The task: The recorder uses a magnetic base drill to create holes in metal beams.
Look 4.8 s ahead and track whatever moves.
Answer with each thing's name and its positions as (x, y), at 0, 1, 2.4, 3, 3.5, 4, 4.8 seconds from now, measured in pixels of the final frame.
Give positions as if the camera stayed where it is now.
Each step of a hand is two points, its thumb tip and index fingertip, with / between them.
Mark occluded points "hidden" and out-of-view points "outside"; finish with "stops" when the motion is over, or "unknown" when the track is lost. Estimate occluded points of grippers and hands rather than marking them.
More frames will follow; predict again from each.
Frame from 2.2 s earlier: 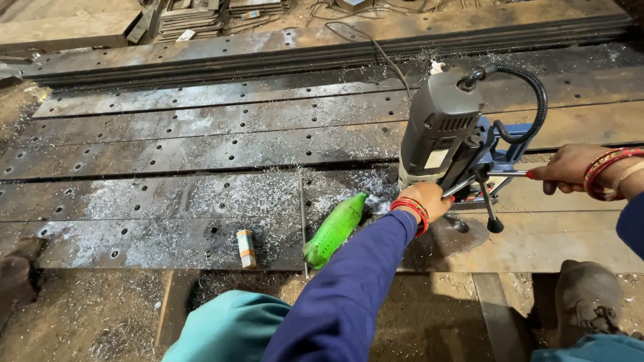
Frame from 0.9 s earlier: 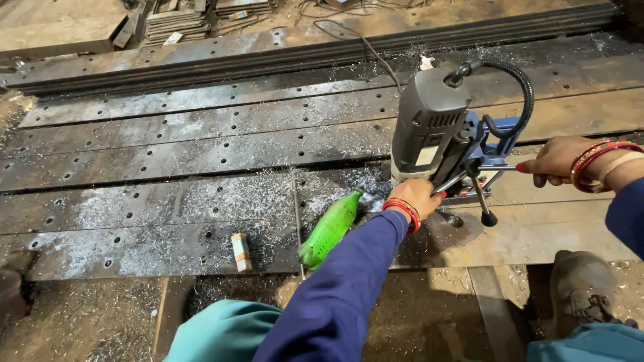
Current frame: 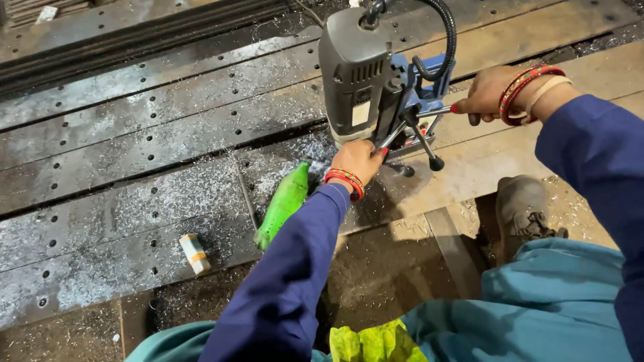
green plastic bottle: (284, 205) (284, 205) (274, 200) (310, 212) (341, 225) (352, 229) (359, 235)
three-spoke drill feed handle: (411, 117) (408, 116) (414, 102) (416, 114) (414, 114) (414, 113) (419, 119)
left hand: (385, 151)/(371, 157) (383, 150)/(370, 157) (303, 198)/(280, 192) (320, 237)/(300, 241) (352, 242)/(332, 250) (363, 249)/(344, 259) (370, 254)/(354, 266)
right hand: (452, 109)/(478, 122) (451, 108)/(478, 119) (460, 93)/(486, 97) (457, 103)/(484, 114) (455, 105)/(479, 112) (453, 103)/(475, 113) (456, 107)/(483, 120)

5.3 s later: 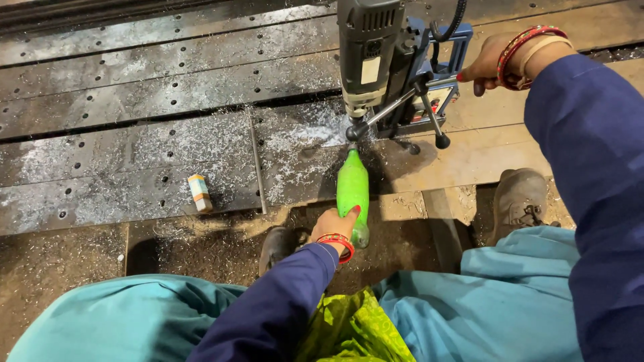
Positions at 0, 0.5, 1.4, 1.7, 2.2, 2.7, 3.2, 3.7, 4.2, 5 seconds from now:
green plastic bottle: (353, 194) (353, 198) (353, 206) (354, 223) stops
left hand: (357, 208)/(342, 219) (359, 213)/(342, 222) (356, 224)/(335, 222) (363, 147)/(351, 119) (383, 127)/(364, 131) (382, 125)/(372, 131) stops
right hand: (457, 77)/(480, 92) (460, 77)/(484, 94) (453, 76)/(477, 91) (456, 81)/(481, 92) (454, 86)/(477, 103) (456, 91)/(480, 104) (457, 90)/(480, 103) (454, 88)/(476, 104) stops

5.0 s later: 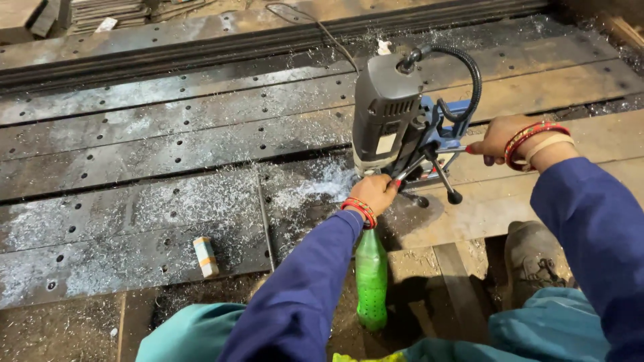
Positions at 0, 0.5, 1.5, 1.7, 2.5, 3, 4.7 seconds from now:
left hand: (397, 184)/(390, 187) (399, 182)/(391, 186) (400, 182)/(392, 186) (400, 182)/(392, 186) (400, 181)/(392, 186) (400, 182)/(393, 186) (407, 182)/(405, 185)

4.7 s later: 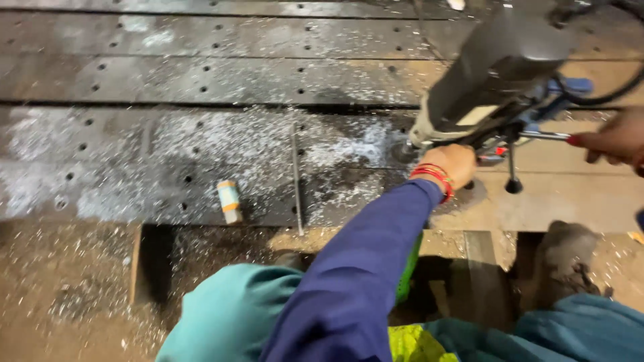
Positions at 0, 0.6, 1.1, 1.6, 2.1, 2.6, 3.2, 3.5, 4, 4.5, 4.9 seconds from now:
left hand: (467, 162)/(461, 163) (466, 160)/(454, 158) (466, 160)/(452, 159) (465, 160)/(451, 160) (464, 164)/(450, 163) (459, 165)/(446, 164) (459, 166)/(444, 166) stops

